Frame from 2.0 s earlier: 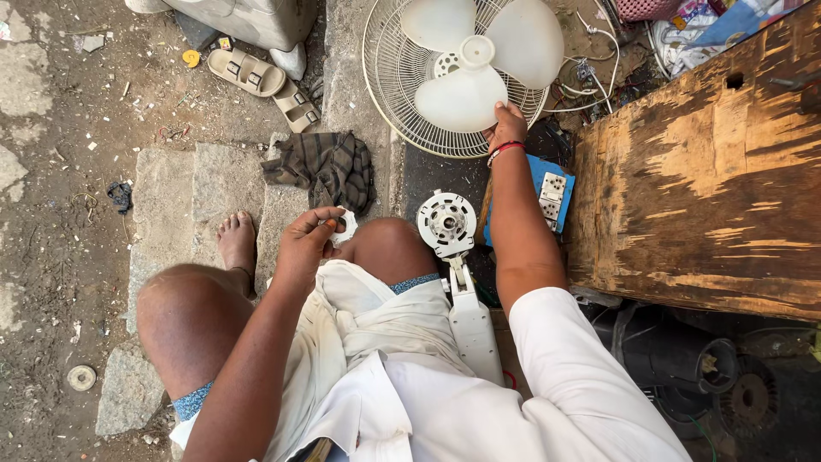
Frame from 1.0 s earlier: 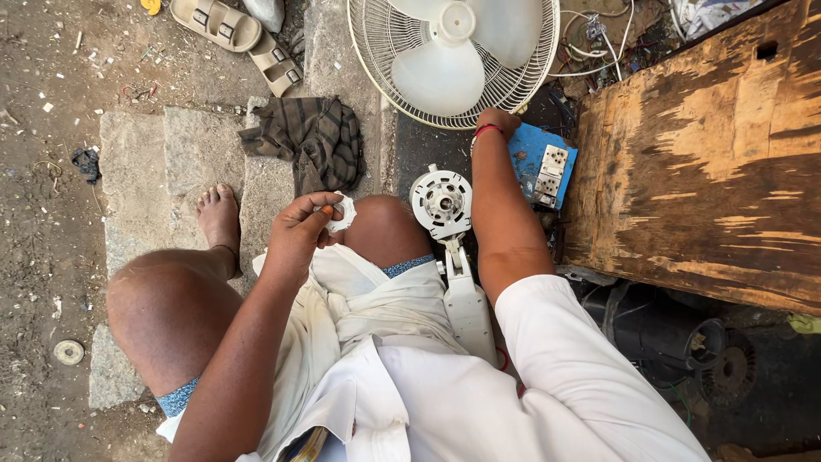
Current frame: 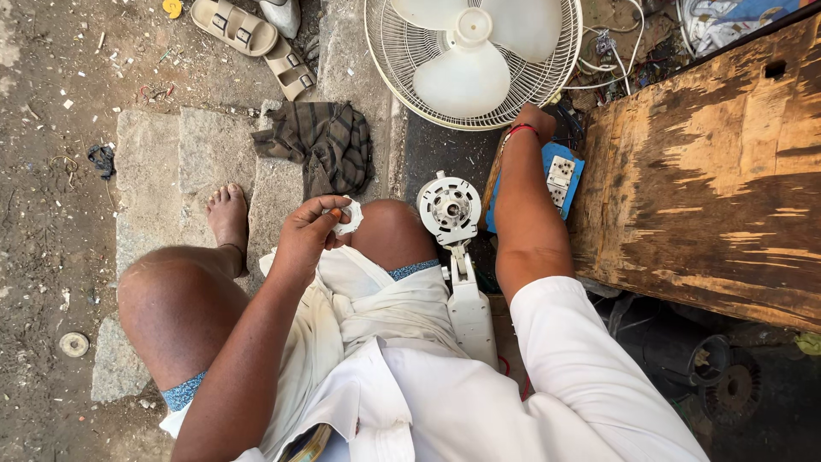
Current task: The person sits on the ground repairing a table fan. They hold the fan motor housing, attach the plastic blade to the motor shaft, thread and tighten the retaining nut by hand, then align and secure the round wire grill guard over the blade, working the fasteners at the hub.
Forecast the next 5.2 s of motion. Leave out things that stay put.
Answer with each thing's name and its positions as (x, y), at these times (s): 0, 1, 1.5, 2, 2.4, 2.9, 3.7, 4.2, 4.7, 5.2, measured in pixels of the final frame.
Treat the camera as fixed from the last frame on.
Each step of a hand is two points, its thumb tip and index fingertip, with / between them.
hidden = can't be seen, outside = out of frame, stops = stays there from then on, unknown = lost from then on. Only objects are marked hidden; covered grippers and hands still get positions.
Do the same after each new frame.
white three-blade fan propeller: (473, 27) (490, 104) (485, 202) (476, 246) (474, 248) (483, 257) (701, 406) (619, 419) (604, 416) (604, 416)
round white wire fan grill: (472, 33) (499, 115) (454, 206) (460, 223) (459, 218) (451, 209) (451, 221) (449, 222) (462, 227) (467, 231)
white plastic retaining nut: (346, 217) (330, 203) (317, 195) hidden hidden hidden hidden hidden hidden hidden
left hand: (336, 212)/(346, 204) (316, 190)/(327, 188) (259, 159)/(322, 173) (340, 220)/(344, 220) (335, 217)/(339, 215) (330, 210)/(337, 206) (334, 213)/(338, 213) (334, 211)/(335, 210) (335, 215)/(342, 212) (335, 212)/(345, 207)
right hand: (531, 105)/(531, 113) (581, 117)/(592, 107) (584, 285)/(588, 254) (563, 309)/(575, 284) (560, 296)/(576, 279) (495, 276)/(501, 261) (688, 443)/(688, 435) (607, 456)/(603, 446) (602, 378)/(599, 378) (569, 286)/(571, 280)

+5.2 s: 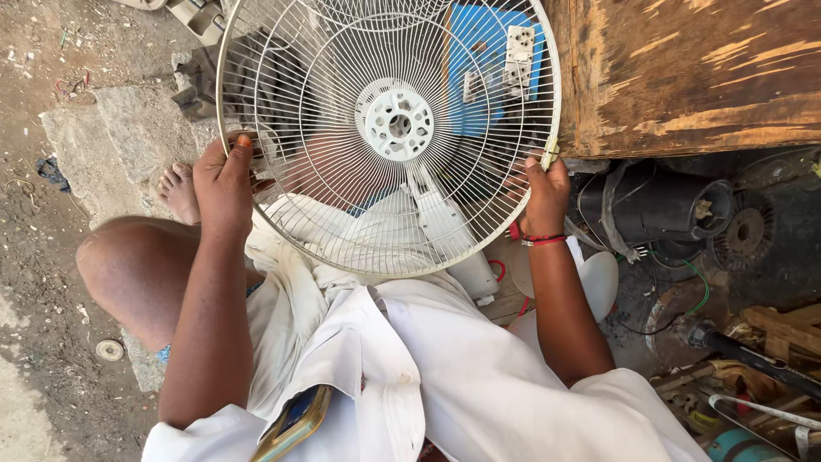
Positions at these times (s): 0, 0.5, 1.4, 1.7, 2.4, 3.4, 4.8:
round white wire fan grill: (396, 123) (387, 116) (384, 112) (384, 112) (385, 113) (390, 106) (398, 109)
white fan motor housing with stand: (434, 212) (434, 212) (434, 212) (434, 212) (434, 212) (437, 196) (442, 192)
left hand: (242, 139)/(255, 132) (238, 133)/(250, 132) (243, 130)/(254, 132) (242, 134)/(252, 132) (244, 131)/(257, 136) (254, 132)/(266, 139) (263, 132)/(276, 139)
right hand: (530, 159)/(532, 152) (521, 143)/(522, 139) (519, 128)/(519, 126) (518, 127)/(518, 123) (477, 209)/(482, 184) (458, 201)/(443, 199) (436, 240)/(471, 194)

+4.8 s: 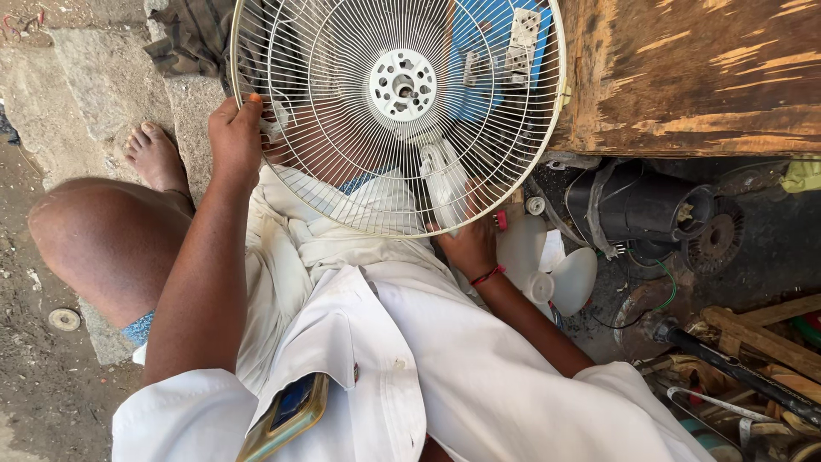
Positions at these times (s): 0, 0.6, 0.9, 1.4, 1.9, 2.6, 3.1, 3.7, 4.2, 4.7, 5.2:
round white wire fan grill: (403, 85) (403, 80) (405, 81) (404, 82) (420, 92) (419, 90) (414, 89) (419, 88) (433, 61) (409, 43) (394, 48)
white plastic retaining nut: (275, 119) (280, 115) (280, 113) (280, 114) (298, 117) (300, 128) (297, 128) (304, 124) (316, 107) hidden hidden
white fan motor housing with stand: (443, 177) (450, 180) (450, 178) (446, 180) (451, 182) (449, 180) (457, 180) (464, 183) (479, 176) (469, 154) (450, 152)
left hand: (255, 95)/(268, 105) (257, 92)/(270, 104) (256, 94)/(270, 105) (257, 93)/(270, 106) (276, 98)/(287, 105) (278, 113)/(290, 121) (274, 111)/(287, 117) (281, 101)/(292, 112) (299, 80)/(307, 95) (272, 64)/(282, 73) (257, 76)/(268, 85)
right hand: (431, 226)/(471, 182) (449, 220)/(466, 175) (449, 215)/(452, 185) (459, 181)/(450, 184) (459, 179)/(457, 177) (454, 184)/(461, 161) (494, 135)/(477, 120) (472, 110)/(454, 99) (467, 88)/(446, 77) (460, 74)/(440, 66) (463, 70)/(441, 62)

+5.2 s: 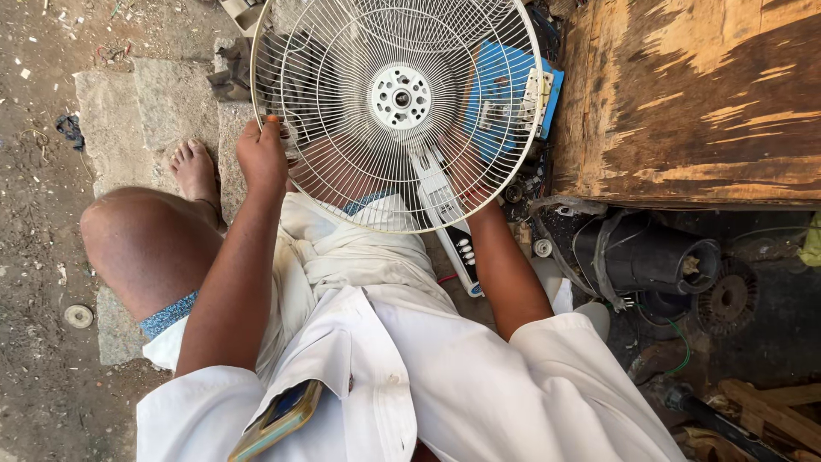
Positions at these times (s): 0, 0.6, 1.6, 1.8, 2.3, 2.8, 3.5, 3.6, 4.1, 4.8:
white plastic retaining nut: hidden (298, 127) (307, 133) (360, 156) (394, 153) (443, 112) (446, 92) (426, 89) (405, 92) (405, 90)
left hand: (274, 113)/(283, 122) (282, 106)/(286, 116) (297, 136)/(288, 106) (343, 154)/(334, 123) (327, 148)/(308, 127) (285, 127)/(274, 125) (282, 129)/(270, 128) (281, 130)/(271, 130) (281, 128)/(269, 126) (280, 132)/(272, 133)
right hand: (460, 120)/(443, 112) (517, 152)/(522, 135) (513, 155)/(527, 137) (403, 196)/(414, 149) (393, 176)/(399, 127) (434, 128)/(445, 92) (436, 112)/(447, 68) (427, 115)/(430, 64) (410, 115)/(397, 74) (405, 114)/(396, 70)

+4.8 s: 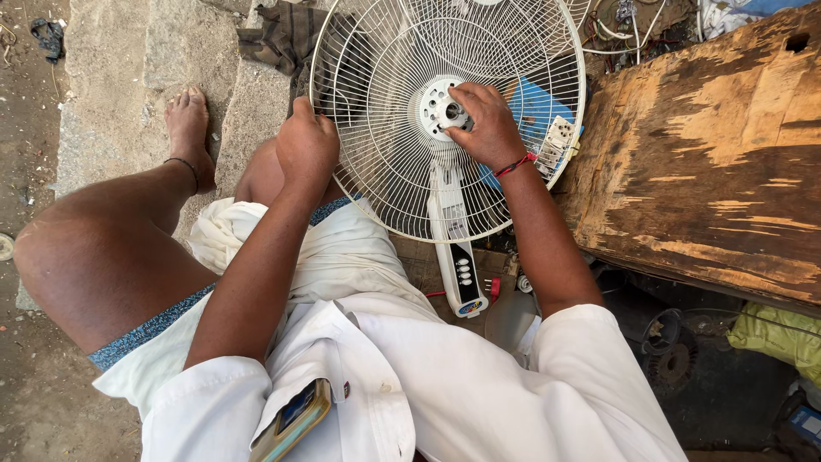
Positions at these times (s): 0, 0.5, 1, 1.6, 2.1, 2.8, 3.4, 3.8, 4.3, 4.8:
white plastic retaining nut: (453, 112) (453, 111) (455, 111) (460, 113) (471, 109) (526, 144) (562, 156) (554, 164) stops
left hand: (320, 118)/(311, 116) (324, 118)/(313, 115) (322, 119)/(314, 119) (323, 116)/(316, 118) (327, 116)/(318, 115) (323, 109)/(314, 106) (321, 107)/(315, 106) (322, 94)/(313, 104) (318, 91)/(310, 105) (319, 107)/(313, 117)
right hand: (446, 134)/(450, 90) (443, 132)/(453, 91) (437, 129)/(462, 96) (446, 134)/(463, 94) (465, 131)/(481, 85) (515, 159)/(540, 135) (551, 166)/(580, 151) (541, 173)/(572, 160) (531, 174)/(563, 163) (534, 170)/(567, 158)

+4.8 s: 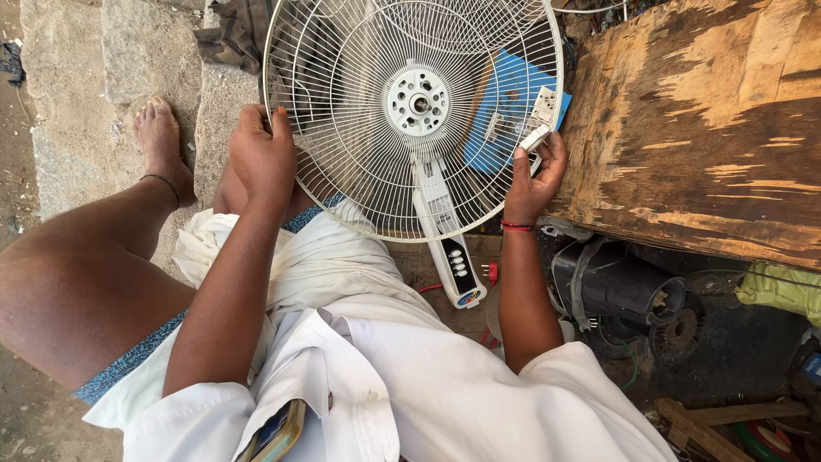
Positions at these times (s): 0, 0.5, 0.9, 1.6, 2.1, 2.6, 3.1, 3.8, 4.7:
white plastic retaining nut: (534, 140) (536, 131) (536, 133) (543, 135) (527, 148) (519, 155) (507, 161) (488, 173) (491, 178)
left hand: (280, 109)/(276, 121) (278, 121)/(272, 126) (277, 119)/(271, 125) (267, 116)/(264, 124) (264, 96)/(262, 106) (269, 80)/(268, 89) (270, 71)/(267, 78) (268, 51)/(257, 63) (276, 87)/(265, 82)
right hand: (519, 150)/(553, 133) (523, 142)/(556, 124) (522, 144)/(555, 125) (528, 148)/(562, 128) (511, 160)/(546, 143) (500, 167)/(540, 152) (490, 172)/(530, 156) (471, 183)/(508, 166) (474, 191)/(511, 170)

